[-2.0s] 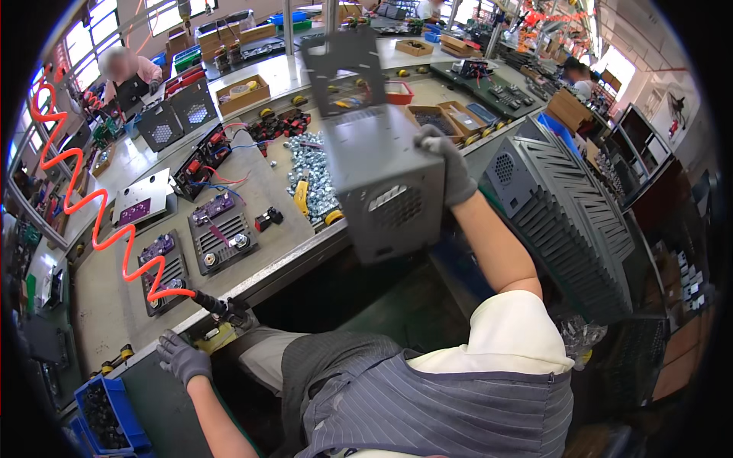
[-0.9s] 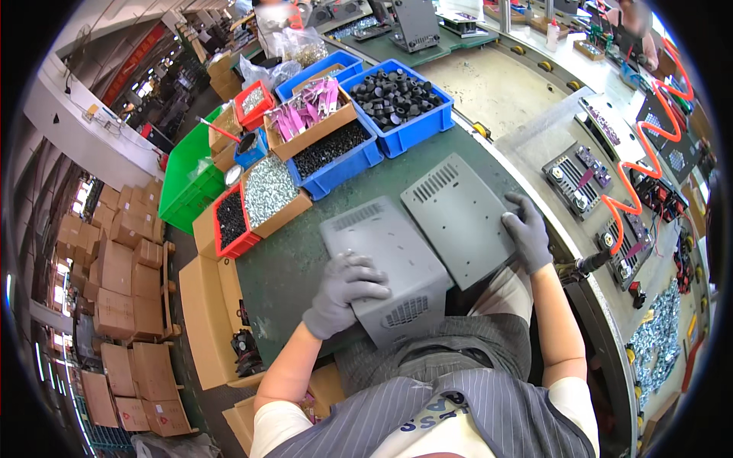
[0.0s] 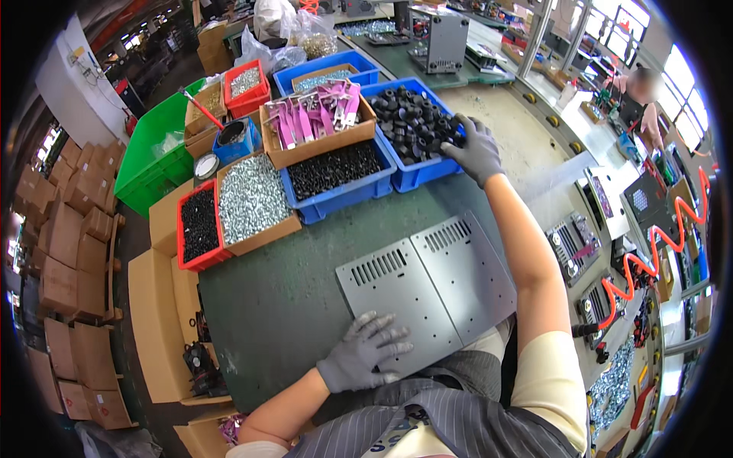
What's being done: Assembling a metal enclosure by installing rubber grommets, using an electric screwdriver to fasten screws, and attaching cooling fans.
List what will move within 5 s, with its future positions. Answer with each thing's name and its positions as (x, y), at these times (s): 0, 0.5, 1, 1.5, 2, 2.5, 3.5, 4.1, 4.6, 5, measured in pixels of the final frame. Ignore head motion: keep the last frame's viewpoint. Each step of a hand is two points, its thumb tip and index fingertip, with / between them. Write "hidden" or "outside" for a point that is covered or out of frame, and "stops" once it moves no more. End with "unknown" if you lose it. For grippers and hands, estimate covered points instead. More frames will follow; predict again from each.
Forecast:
right hand: (448, 146)/(463, 115) (431, 127)/(442, 106) (425, 124)/(437, 106) (416, 142)/(416, 117) (430, 129)/(433, 109) (427, 287)/(404, 263) (464, 265)/(462, 243) (463, 263)/(454, 235) (449, 153)/(443, 152) (467, 191)/(450, 185)

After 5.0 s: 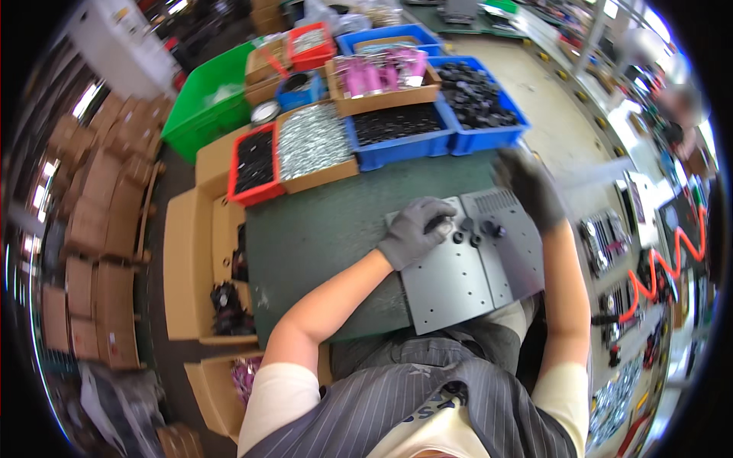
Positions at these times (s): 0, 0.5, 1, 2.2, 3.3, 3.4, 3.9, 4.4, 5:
power screwdriver with orange coiled hose: (600, 319) (600, 319) (598, 311) (606, 293) (587, 285) (588, 283) (582, 271) (554, 233) (479, 153)
handful of silver screws: hidden hidden (296, 140) (372, 223) (445, 289) (446, 290) (452, 296) hidden hidden
black rubber grommet: hidden (428, 228) (428, 228) (428, 228) (428, 228) (428, 228) (428, 228) (425, 207) (399, 226)
left hand: (450, 228)/(453, 214) (325, 139)/(311, 125) (305, 126)/(307, 129) (376, 195)/(390, 190) (457, 266)/(473, 265) (457, 266)/(472, 265) (463, 272)/(476, 273) (424, 202)/(413, 190) (402, 232)/(400, 219)
right hand: (517, 162)/(502, 156) (570, 332)/(567, 331) (562, 326)/(569, 311) (577, 299)/(589, 267) (581, 290)/(599, 269) (595, 284)/(610, 266) (595, 267)/(599, 235) (556, 226)/(554, 189) (448, 156)/(452, 130)

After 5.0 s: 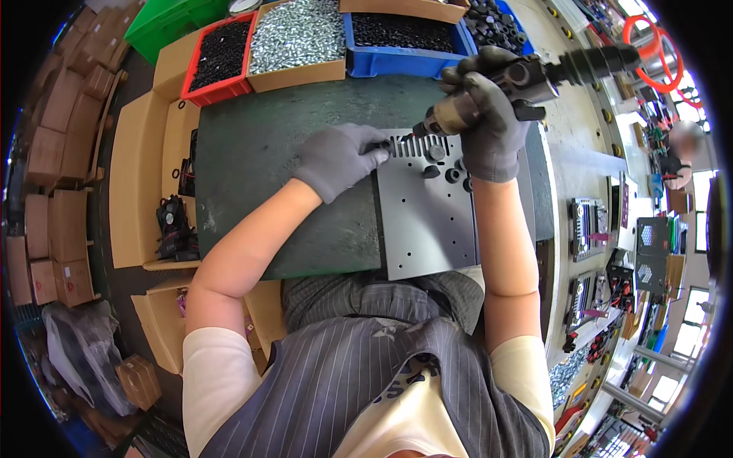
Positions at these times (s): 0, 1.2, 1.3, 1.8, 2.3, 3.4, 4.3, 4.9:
power screwdriver with orange coiled hose: (510, 89) (555, 118) (558, 145) (584, 230) (579, 242) (575, 158) (575, 149) (517, 87)
handful of silver screws: hidden (339, 142) (354, 155) (396, 217) (414, 231) hidden hidden hidden
black rubber grommet: (436, 152) (436, 152) (436, 152) (436, 152) (436, 152) (425, 142) (449, 142) (443, 139)
left hand: (385, 154)/(384, 139) (342, 116)/(357, 116) (359, 130)/(377, 130) (410, 180)/(418, 211) (427, 189)/(428, 234) (441, 132)/(432, 126) (443, 152)/(447, 134) (446, 152)/(444, 135)
right hand: (478, 79)/(490, 52) (526, 117)/(511, 79) (542, 143)/(531, 101) (579, 230)/(587, 172) (564, 237)/(578, 187) (564, 150)/(555, 122) (560, 140)/(555, 115) (472, 89)/(479, 80)

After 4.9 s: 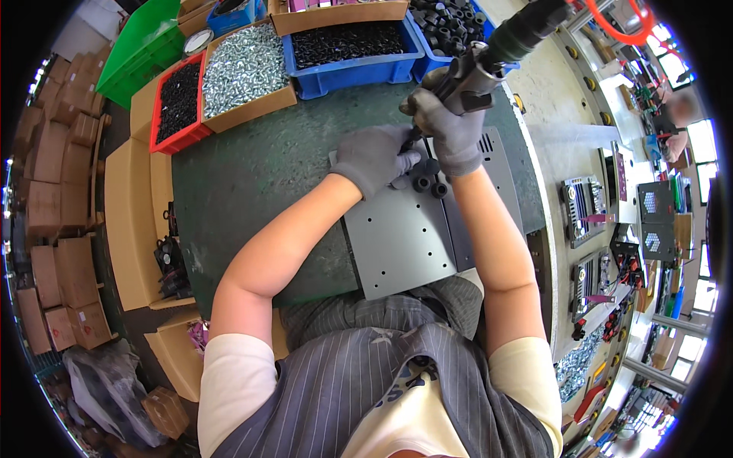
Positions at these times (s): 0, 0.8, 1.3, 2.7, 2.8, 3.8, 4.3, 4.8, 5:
power screwdriver with orange coiled hose: (472, 78) (477, 77) (461, 75) (592, 205) (588, 200) (488, 70) (491, 70) (592, 214) (594, 232)
handful of silver screws: hidden hidden (354, 202) hidden hidden hidden (381, 180) (412, 227) (426, 233)
black rubber grommet: (429, 167) (429, 167) (429, 167) (433, 170) (431, 167) (438, 143) stops
left hand: (416, 158)/(412, 140) (421, 159)/(412, 145) (365, 177)/(386, 174) (439, 175)/(437, 163) (439, 171)/(438, 158) (437, 153)/(433, 138) (390, 154)/(405, 148) (422, 188)/(440, 206) (438, 195)/(455, 217)
right hand: (422, 91)/(430, 79) (431, 91)/(440, 71) (424, 95)/(424, 81) (585, 204)/(584, 166) (581, 198)/(579, 161) (454, 88)/(456, 73) (463, 86)/(461, 63) (574, 215)/(578, 163) (574, 235)/(583, 186)

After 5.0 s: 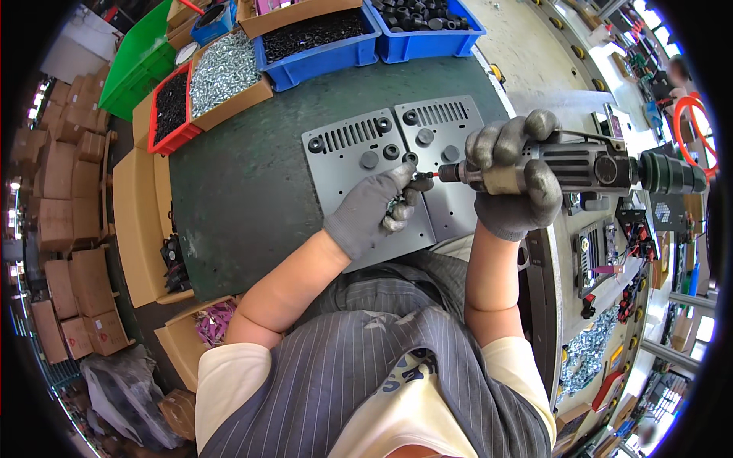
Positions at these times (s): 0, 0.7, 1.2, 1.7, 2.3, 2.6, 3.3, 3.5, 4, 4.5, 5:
power screwdriver with orange coiled hose: (564, 169) (584, 166) (571, 84) (506, 43) (570, 78) (585, 167) (568, 241) (569, 256) (587, 230) (610, 244) (589, 185)
handful of silver screws: (396, 203) hidden hidden hidden hidden (402, 172) (402, 231) (413, 231) hidden hidden hidden
black rubber grommet: (425, 136) (426, 116) (457, 112) (467, 110) stops
black rubber grommet: (451, 152) (451, 152) (451, 152) (451, 152) (451, 152) (451, 152) (451, 152) (451, 152) (459, 149) (480, 179) (504, 209)
left hand: (403, 163)/(425, 184) (433, 120)/(427, 116) (458, 115)/(454, 103) (467, 115)/(463, 107) (455, 82)/(455, 76) (419, 142)/(436, 140) (417, 205)/(442, 205) (426, 208)/(449, 210) (462, 158)/(463, 140) (478, 187)/(477, 165) (503, 215)/(503, 198)
right hand: (539, 175)/(540, 121) (577, 160)/(573, 126) (540, 75)/(549, 64) (479, 52)/(483, 45) (536, 72)/(535, 51) (572, 171)/(565, 116) (560, 244)/(578, 177) (557, 264)/(577, 202) (600, 232)/(593, 193) (609, 241)/(613, 203) (564, 181)/(567, 159)

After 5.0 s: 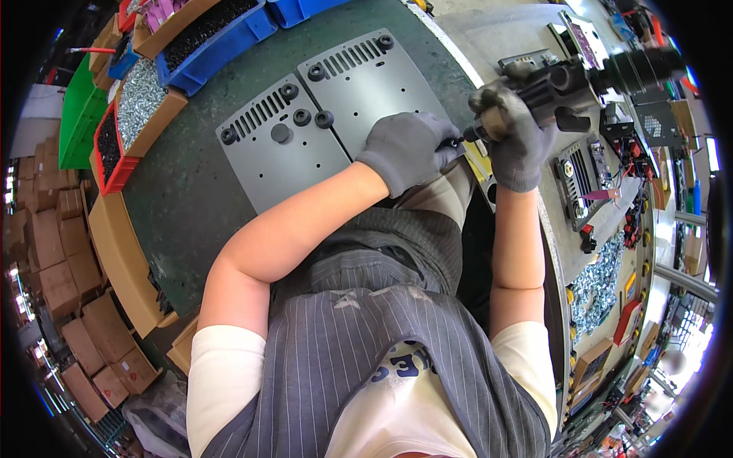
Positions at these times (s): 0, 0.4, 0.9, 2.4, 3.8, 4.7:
power screwdriver with orange coiled hose: (550, 94) (541, 84) (538, 86) (536, 163) (479, 95) (444, 163)
handful of silver screws: hidden hidden (304, 173) hidden (297, 157) (315, 197)
black rubber grommet: (324, 119) (324, 119) (324, 119) (322, 122) (375, 183) (375, 183)
left hand: (456, 152)/(454, 133) (413, 102)/(421, 98) (305, 149)/(331, 137) (332, 131)/(325, 108) (293, 129)/(315, 120) (312, 155)/(340, 178)
right hand: (513, 95)/(513, 68) (486, 98)/(488, 73) (496, 88)/(500, 50) (533, 173)/(519, 94) (435, 123)/(411, 65) (433, 159)/(408, 36)

